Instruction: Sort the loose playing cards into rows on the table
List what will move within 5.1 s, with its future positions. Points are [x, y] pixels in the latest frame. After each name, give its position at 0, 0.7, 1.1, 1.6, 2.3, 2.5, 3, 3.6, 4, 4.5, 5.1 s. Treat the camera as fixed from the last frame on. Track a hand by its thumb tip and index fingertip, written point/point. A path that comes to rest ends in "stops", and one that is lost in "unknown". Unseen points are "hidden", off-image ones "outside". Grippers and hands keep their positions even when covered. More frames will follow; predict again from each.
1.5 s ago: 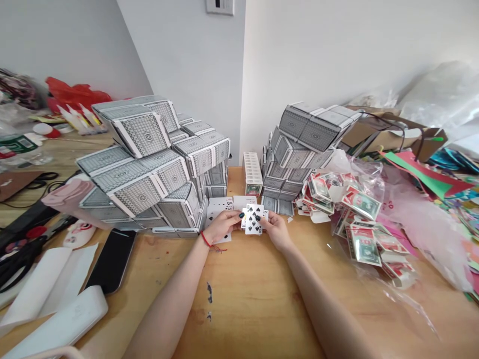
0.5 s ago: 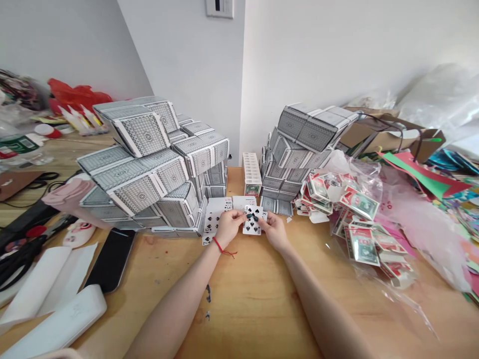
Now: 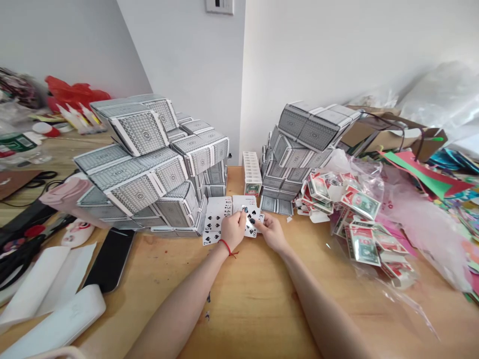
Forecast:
folded spade playing cards: [251, 221] [253, 218] [254, 218] [250, 214] [258, 214] [256, 216] [252, 216] [250, 217] [252, 218] [243, 224] [245, 219]
left hand: [244, 213]/[242, 227] [245, 215]/[239, 229] [249, 216]/[241, 231] [246, 214]/[243, 228] [256, 222]/[258, 212] [252, 220]/[254, 211] [246, 217]/[248, 223] [245, 216]/[243, 226] [249, 220]/[242, 232] [252, 216]/[258, 217] [249, 213]/[253, 215]
right hand: [254, 222]/[253, 220] [258, 218]/[256, 217] [257, 218]/[255, 215] [261, 216]/[255, 213] [260, 219]/[258, 217] [262, 216]/[259, 212] [264, 212]/[260, 217] [257, 216]/[256, 227] [259, 217]/[260, 230] [249, 224]/[250, 236] [244, 231]/[247, 238]

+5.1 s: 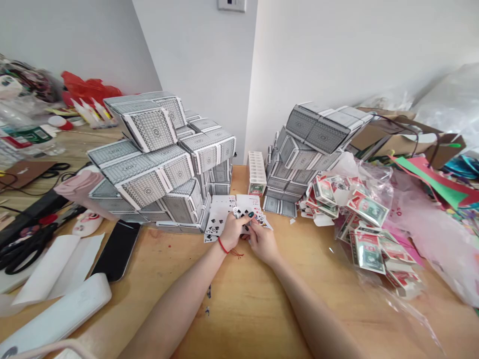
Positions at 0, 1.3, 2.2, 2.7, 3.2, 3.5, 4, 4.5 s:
folded spade playing cards: [248, 218] [255, 218] [254, 222] [253, 224] [253, 228] [253, 231] [255, 227] [258, 222]
left hand: [253, 213]/[256, 215] [249, 212]/[251, 204] [248, 214]/[252, 212] [246, 215]/[253, 213] [246, 218]/[253, 221] stops
right hand: [247, 230]/[249, 238] [262, 218]/[264, 203] [262, 217]/[260, 214] [261, 219]/[259, 214] [263, 219]/[261, 219] [259, 218]/[255, 221] [259, 218]/[257, 222] [268, 214]/[268, 221]

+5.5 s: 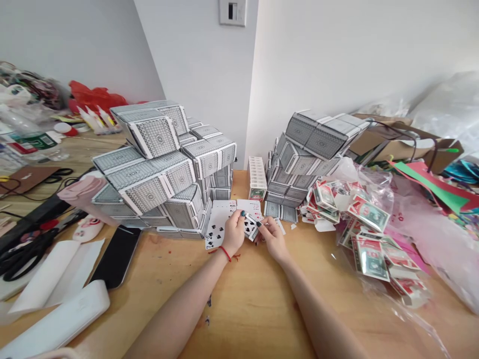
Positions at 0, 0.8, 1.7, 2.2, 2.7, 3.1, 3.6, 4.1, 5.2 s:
left hand: [244, 216]/[247, 221] [253, 220]/[259, 222] [244, 214]/[252, 213] [248, 217]/[253, 214] [244, 216]/[245, 221] [244, 219]/[242, 225] [244, 221]/[246, 224] [245, 222]/[248, 223] [252, 220]/[254, 226]
right hand: [259, 223]/[262, 228] [257, 227]/[255, 231] [260, 223]/[258, 224] [262, 221]/[263, 224] [260, 222]/[261, 224] [258, 224]/[258, 222] [259, 225]/[260, 224] [259, 228]/[259, 225] [256, 226]/[248, 230]

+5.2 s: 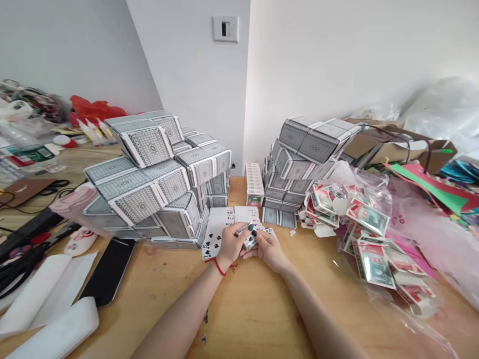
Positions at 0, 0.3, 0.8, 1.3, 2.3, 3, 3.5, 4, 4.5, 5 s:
left hand: [250, 228]/[252, 234] [253, 230]/[254, 230] [251, 226]/[251, 234] [246, 223]/[248, 228] [249, 228]/[252, 220] [249, 231]/[255, 226] [243, 231]/[246, 223] [235, 237]/[237, 233] [252, 258]/[250, 259] [245, 255]/[245, 257]
right hand: [254, 233]/[246, 238] [253, 234]/[245, 231] [251, 237]/[244, 236] [251, 235]/[250, 228] [260, 231]/[257, 228] [260, 232]/[257, 231] [262, 232]/[255, 230] [264, 233]/[255, 230] [259, 237]/[254, 230] [252, 236]/[248, 230]

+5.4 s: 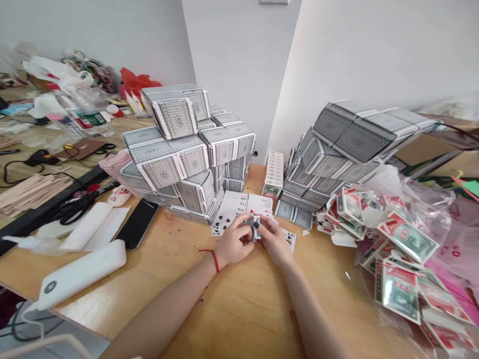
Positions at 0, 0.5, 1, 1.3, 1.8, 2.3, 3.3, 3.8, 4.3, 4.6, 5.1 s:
folded spade playing cards: [253, 228] [252, 229] [254, 231] [255, 229] [261, 222] [257, 222] [259, 222] [256, 223] stops
left hand: [249, 242]/[248, 244] [248, 240]/[246, 245] [250, 241]/[252, 246] [251, 244]/[251, 249] [251, 234]/[251, 237] [255, 234]/[253, 220] [258, 239]/[257, 217] [252, 237]/[255, 217] [246, 233]/[251, 216] stops
right hand: [258, 225]/[256, 218] [257, 229]/[255, 220] [257, 231]/[257, 222] [255, 234]/[254, 220] [256, 233]/[265, 213] [256, 233]/[265, 210] [266, 228]/[267, 208] [266, 222]/[261, 213] unknown

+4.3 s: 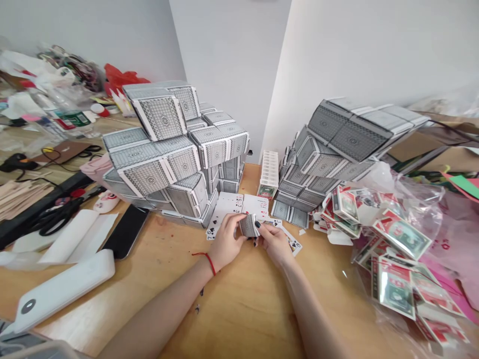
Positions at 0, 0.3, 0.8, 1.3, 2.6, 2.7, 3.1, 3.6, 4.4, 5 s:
folded spade playing cards: [249, 225] [251, 226] [250, 223] [249, 225] [244, 228] [244, 226] [237, 225] [237, 225] hidden hidden
black-suit face card: [292, 242] [292, 242] [292, 242] [292, 242] [292, 242] [292, 242] [292, 242] [292, 242] [271, 239] [274, 240]
left hand: [242, 236]/[247, 218] [243, 236]/[248, 217] [243, 234]/[249, 215] [242, 234]/[248, 216] [244, 225]/[239, 231] [245, 225]/[241, 223] [242, 225]/[243, 222] [242, 226]/[243, 223] [252, 236]/[260, 222] [224, 236]/[235, 221]

